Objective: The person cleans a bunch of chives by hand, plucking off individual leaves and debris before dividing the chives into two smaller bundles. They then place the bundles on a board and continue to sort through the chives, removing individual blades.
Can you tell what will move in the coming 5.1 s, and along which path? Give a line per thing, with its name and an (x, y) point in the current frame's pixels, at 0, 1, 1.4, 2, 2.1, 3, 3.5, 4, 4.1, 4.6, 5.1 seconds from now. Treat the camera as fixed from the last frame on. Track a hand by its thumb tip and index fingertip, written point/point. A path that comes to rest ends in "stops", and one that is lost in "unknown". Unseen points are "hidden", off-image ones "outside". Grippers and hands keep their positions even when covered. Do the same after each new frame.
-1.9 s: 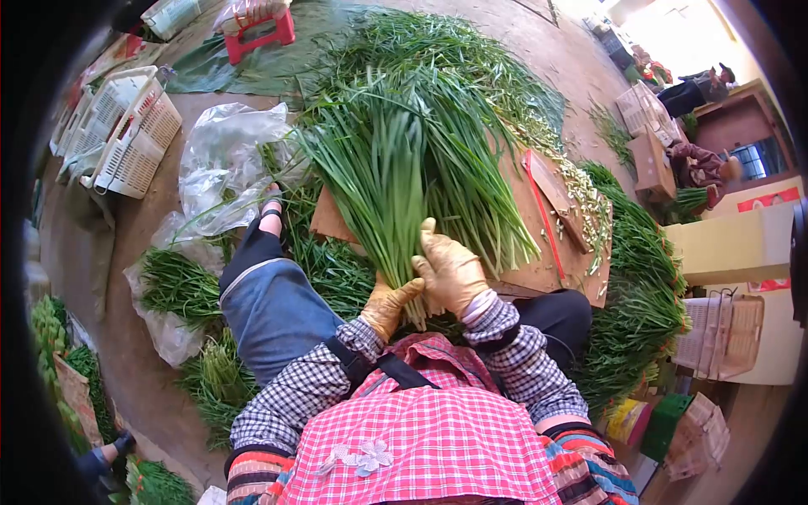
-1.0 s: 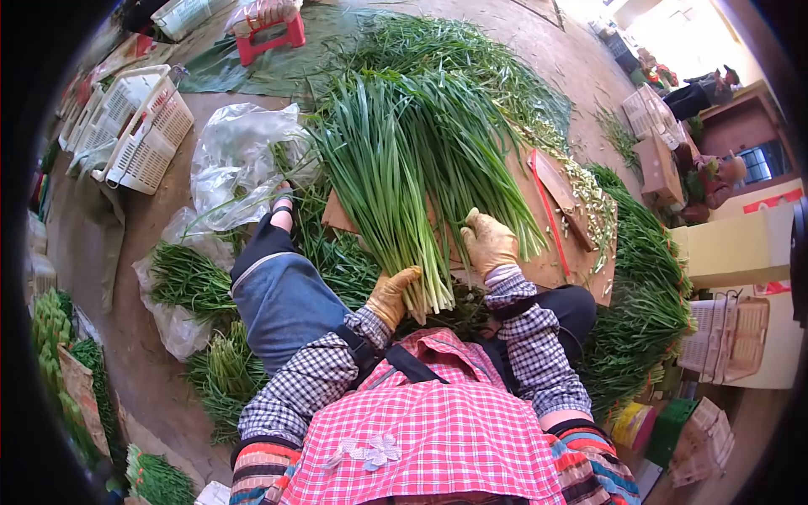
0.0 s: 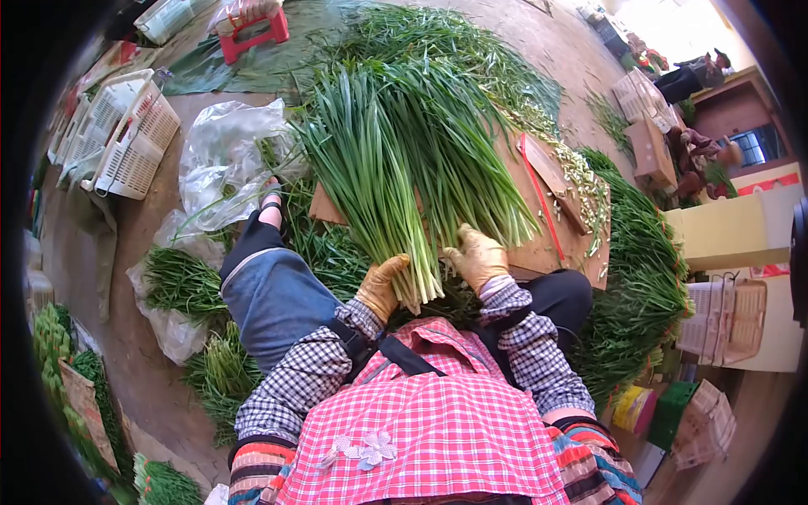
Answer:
large bunch of green chives: (370, 183) (374, 188) (376, 184) (379, 183) (377, 182) (383, 184) stops
smaller bunch of green chives: (461, 157) (468, 160) (468, 160) (469, 154) (468, 153) (479, 161) stops
single long chive leaf: hidden hidden hidden hidden hidden hidden hidden hidden hidden (519, 158) (408, 355)
right hand: (444, 249)/(457, 236) (436, 277)/(443, 276) (469, 244)/(475, 236) (493, 211)/(522, 178) (481, 215)/(506, 184) (446, 234)/(454, 210) (498, 210)/(503, 193) (497, 212)/(505, 195) (499, 211)/(508, 201) (565, 196)/(559, 192) (512, 291)/(508, 273)

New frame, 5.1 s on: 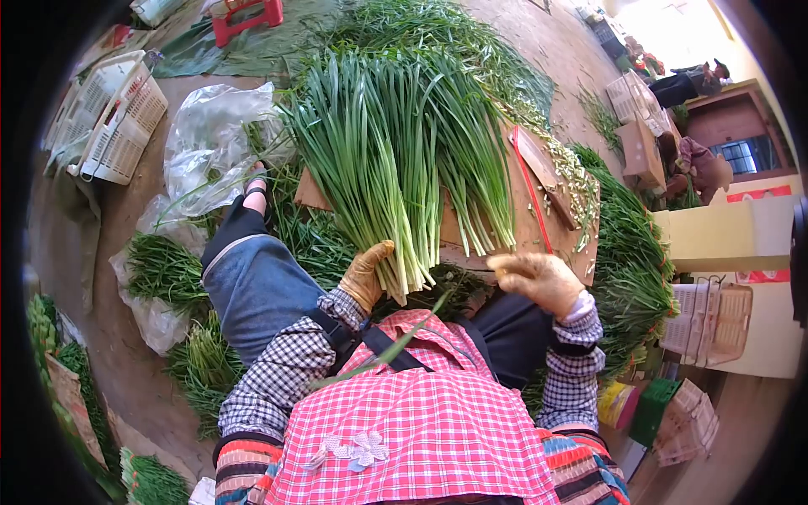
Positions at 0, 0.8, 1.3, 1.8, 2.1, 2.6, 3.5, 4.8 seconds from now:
yellowish chive leaf: hidden hidden hidden hidden (497, 131) (531, 126) hidden hidden
right hand: (501, 284)/(498, 265) (482, 168)/(483, 140) (472, 146)/(478, 143) (473, 179)/(479, 155) (498, 152)/(500, 151) (586, 131)/(580, 125) (443, 114)/(442, 97) (509, 51)/(527, 31)

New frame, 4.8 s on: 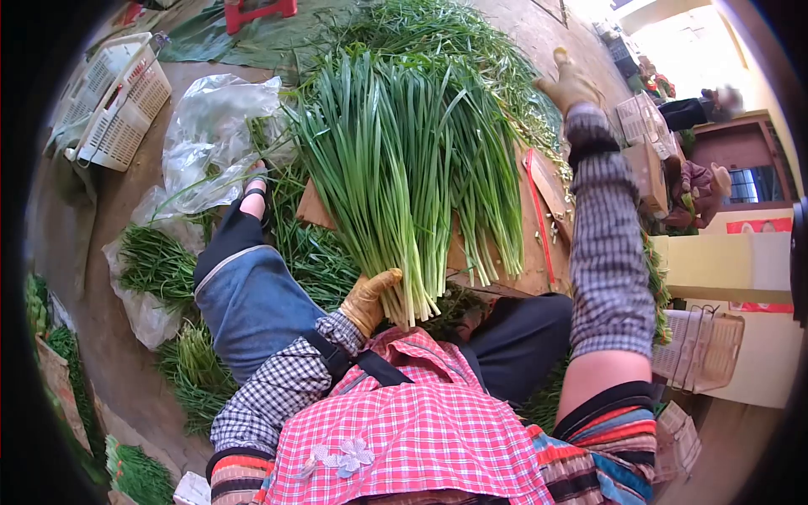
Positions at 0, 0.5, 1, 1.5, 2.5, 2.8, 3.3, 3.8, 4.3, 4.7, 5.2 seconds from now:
large bunch of green chives: (379, 187) (379, 191) (387, 191) (382, 191) (388, 182) (421, 144) (464, 77) (406, 170) (415, 191) (412, 194) (406, 192)
smaller bunch of green chives: (485, 174) (485, 174) (485, 174) (479, 192) hidden hidden hidden hidden hidden hidden hidden
left hand: (393, 271)/(405, 263) (391, 271)/(405, 269) (390, 271)/(404, 271) (392, 272)/(398, 255) (400, 253)/(400, 243) (451, 187)/(455, 195) (479, 94)/(485, 106) (429, 249)/(425, 246) (404, 249)/(407, 245) (389, 241)/(395, 241) (405, 248)/(398, 236)
right hand: (537, 74)/(557, 54) (478, 255)/(482, 255) (487, 300)/(490, 291) (468, 243)/(510, 207) (409, 264)/(441, 225) (457, 202)/(453, 180) (493, 112)/(492, 98) (439, 261)/(447, 230) (472, 253)/(503, 216) (469, 233)/(475, 223) (449, 173)/(420, 143)

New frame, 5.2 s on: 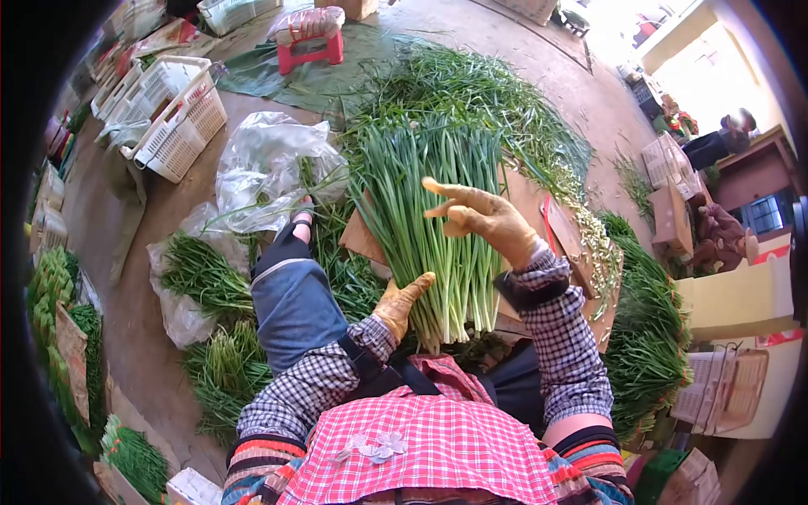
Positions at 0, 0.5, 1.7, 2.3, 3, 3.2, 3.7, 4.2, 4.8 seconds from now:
large bunch of green chives: (433, 230) (438, 227) (545, 130) (546, 128) (459, 202) (460, 201) (457, 201) stops
left hand: (429, 275)/(425, 268) (417, 267)/(418, 262) (471, 249)/(481, 194) (480, 246)/(486, 205) (445, 209)/(441, 221) (434, 212)/(427, 219) (440, 203)/(437, 211) (425, 266)/(420, 253) (416, 304)/(412, 305)
right hand: (460, 209)/(441, 187) (501, 206)/(518, 211) (469, 230)/(490, 187) (477, 231)/(487, 196) (481, 241)/(502, 231) (499, 254)/(508, 246) (411, 329)/(408, 314) (439, 258)/(433, 238) (433, 257)/(420, 242)

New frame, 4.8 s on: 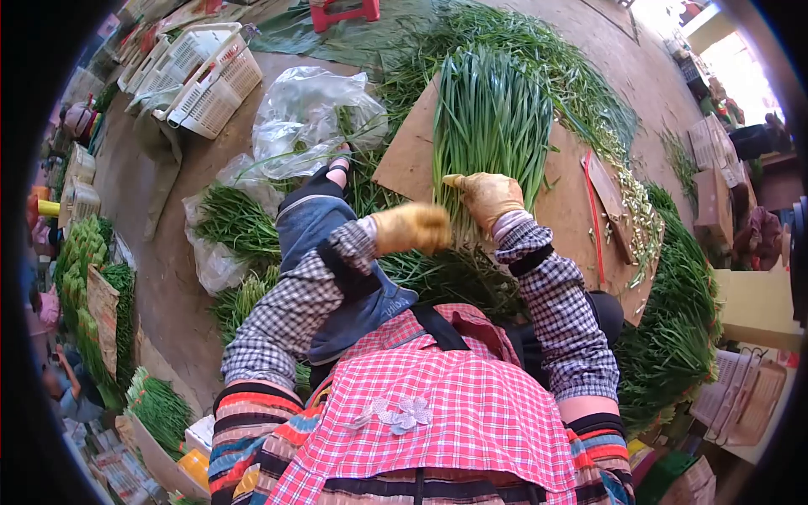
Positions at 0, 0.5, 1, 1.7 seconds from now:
thin chive blade: hidden (435, 222) (418, 267) (433, 258)
left hand: (445, 241)/(441, 243) (452, 232)/(444, 247) (377, 337)/(372, 325) (447, 202)/(431, 195)
right hand: (466, 195)/(453, 180) (465, 196)/(454, 177) (468, 192)/(461, 170) (478, 248)/(465, 249)

